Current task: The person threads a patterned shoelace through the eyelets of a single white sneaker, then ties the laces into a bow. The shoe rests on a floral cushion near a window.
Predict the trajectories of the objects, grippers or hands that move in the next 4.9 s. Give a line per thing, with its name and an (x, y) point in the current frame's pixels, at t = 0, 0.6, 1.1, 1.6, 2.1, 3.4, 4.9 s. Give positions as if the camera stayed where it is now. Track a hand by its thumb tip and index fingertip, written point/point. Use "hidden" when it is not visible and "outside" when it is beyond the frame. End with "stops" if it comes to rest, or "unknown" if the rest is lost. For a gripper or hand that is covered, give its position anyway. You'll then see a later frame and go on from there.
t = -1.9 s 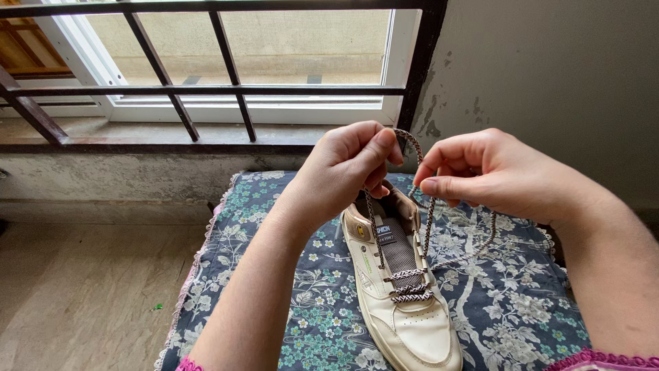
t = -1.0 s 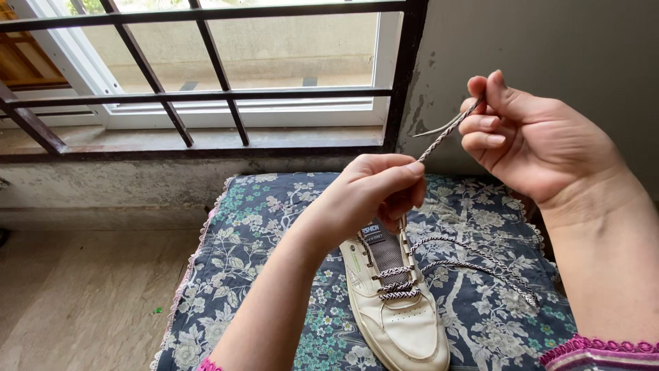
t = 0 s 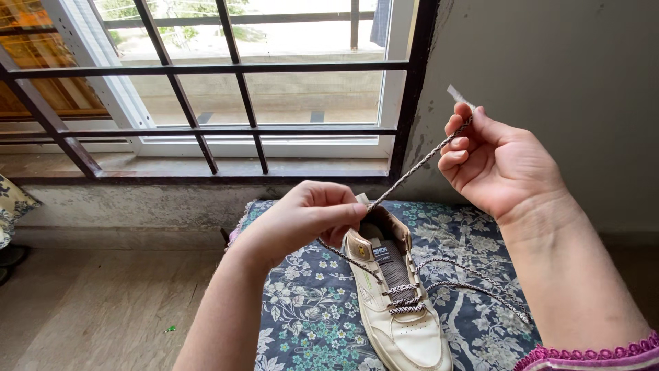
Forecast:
black and white patterned shoelace: (373, 206) (347, 253) (409, 202) (449, 263) (402, 304) (405, 301) (406, 299)
left hand: (361, 209)/(356, 225) (320, 280)/(311, 276) (422, 214)/(421, 187) (430, 245)/(429, 238) (402, 254)/(393, 262) (404, 250)/(402, 265) (410, 247)/(409, 264)
right hand: (478, 106)/(461, 111) (453, 118)/(447, 127) (421, 151)/(410, 157) (432, 217)/(423, 210) (411, 274)/(407, 271) (419, 277)/(428, 270) (415, 259)/(419, 261)

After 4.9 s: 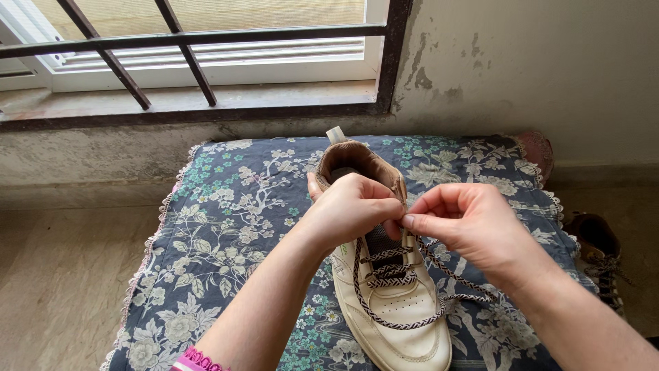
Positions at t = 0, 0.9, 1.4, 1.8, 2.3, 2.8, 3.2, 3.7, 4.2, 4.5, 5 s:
black and white patterned shoelace: (396, 266) (409, 246) (399, 257) (399, 261) (406, 249) (399, 263) (397, 263) (411, 244) (412, 245) (407, 248) (405, 251)
left hand: (402, 205)/(401, 225) (402, 204)/(403, 223) (402, 200)/(384, 213) (392, 203)/(385, 210) (388, 205)/(384, 216) (398, 202)/(391, 213) (410, 201)/(387, 220) (407, 200)/(391, 218) (406, 203)/(389, 217) (402, 205)/(389, 214) (398, 209)/(388, 213)
right hand: (408, 218)/(414, 221) (470, 141)/(470, 145) (401, 213)/(405, 217) (407, 212)/(407, 213) (457, 161)/(460, 162) (406, 212)/(409, 217) (411, 212)/(408, 212) (449, 175)/(449, 175) (421, 196)/(414, 214) (409, 216)/(410, 222) (431, 182)/(429, 188)

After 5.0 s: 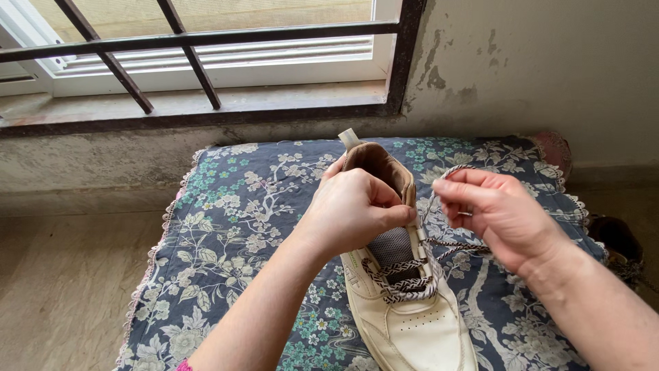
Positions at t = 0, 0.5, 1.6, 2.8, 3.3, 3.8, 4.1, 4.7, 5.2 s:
black and white patterned shoelace: (417, 258) (424, 248) (418, 250) (415, 253) (417, 253) (424, 247) (437, 236) (434, 202) (385, 208)
white sneaker: (402, 268) (404, 267) (396, 285) (405, 276) (405, 277) (404, 283) (403, 297) stops
left hand: (410, 215)/(399, 219) (410, 213)/(400, 218) (409, 212)/(393, 220) (409, 212)/(390, 227) (407, 214)/(393, 228) (405, 210)/(389, 225) (402, 172)/(395, 170) (428, 164)/(428, 208) (306, 150)/(274, 200)
right hand: (443, 186)/(441, 192) (475, 159)/(473, 168) (430, 194)/(439, 198) (425, 212)/(425, 218) (425, 206)/(424, 216) (461, 261)/(451, 245) (497, 215)/(489, 201) (525, 165)/(511, 165) (547, 144)/(539, 143)

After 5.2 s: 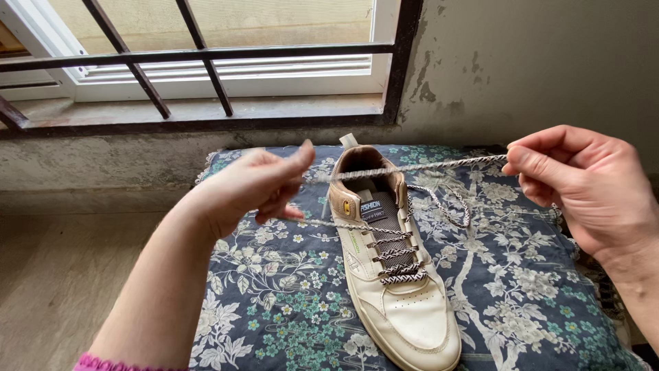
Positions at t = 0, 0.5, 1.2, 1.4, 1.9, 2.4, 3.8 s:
black and white patterned shoelace: (381, 206) (381, 228) (418, 253) (382, 265) (377, 265) (372, 275) (378, 284)
white sneaker: (393, 260) (393, 260) (393, 260) (393, 260) (387, 266) stops
left hand: (312, 154)/(283, 199) (388, 190)/(381, 193) (409, 246)/(419, 259) (371, 211)/(385, 191) (352, 255)/(369, 224) (360, 249)/(365, 230) (368, 244)/(372, 220)
right hand: (520, 151)/(514, 151) (455, 180)/(444, 169) (452, 189)/(440, 153) (416, 217)/(414, 208) (398, 239)/(396, 227) (392, 258)/(387, 253) (377, 261)/(403, 244)

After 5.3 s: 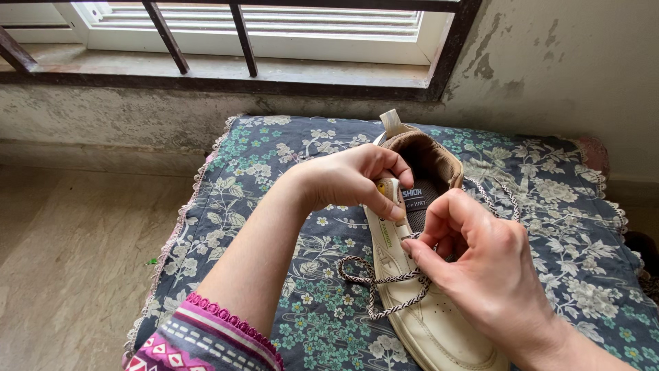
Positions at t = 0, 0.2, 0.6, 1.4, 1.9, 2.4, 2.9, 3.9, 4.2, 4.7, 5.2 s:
black and white patterned shoelace: (404, 276) (404, 275) (399, 277) (395, 280) (407, 271) (405, 267) (427, 248) (414, 251) (421, 245) (434, 239) (419, 252)
left hand: (400, 219)/(409, 189) (399, 218)/(411, 190) (401, 215)/(414, 190) (400, 216)/(415, 189) (404, 212)/(427, 179) (399, 213)/(422, 179) (408, 213)/(424, 184) (406, 214)/(409, 198) stops
right hand: (411, 243)/(427, 235) (413, 240)/(427, 230) (396, 236)/(408, 215) (402, 229)/(404, 224) (406, 216)/(407, 218) (394, 223)/(412, 213) (437, 177)/(442, 181) (414, 217)/(426, 207) (438, 187)/(454, 185) (536, 140)/(550, 147) (413, 225)/(430, 208)

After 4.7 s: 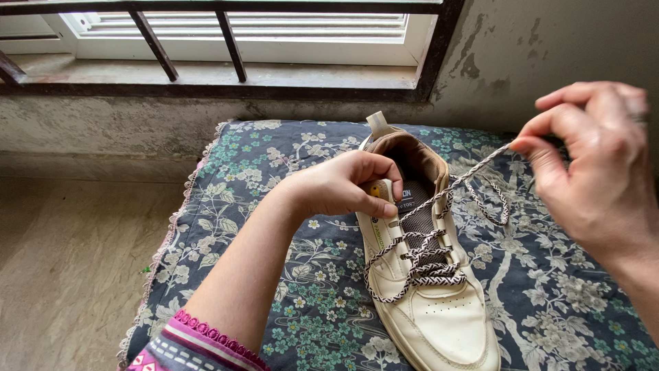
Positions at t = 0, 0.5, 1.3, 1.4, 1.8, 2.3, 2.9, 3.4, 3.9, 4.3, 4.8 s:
black and white patterned shoelace: (424, 239) (409, 252) (425, 234) (424, 234) (421, 246) (416, 245) (427, 232) (429, 232) (425, 229) (430, 228) (432, 238)
left hand: (396, 217)/(396, 201) (395, 216)/(398, 200) (394, 216)/(396, 199) (395, 216)/(398, 198) (394, 215)/(397, 196) (393, 214)/(394, 188) (394, 215)/(394, 189) (401, 217)/(400, 189) (395, 218)/(387, 205) (409, 215)/(407, 201) (438, 224)/(407, 227)
right hand: (518, 140)/(532, 147) (402, 226)/(418, 209) (502, 147)/(512, 151) (505, 142)/(518, 143) (413, 221)/(423, 187) (409, 216)/(421, 206) (452, 180)/(462, 179) (430, 207)/(413, 165) (440, 186)/(446, 178) (437, 190)/(438, 188) (441, 209)/(457, 202)

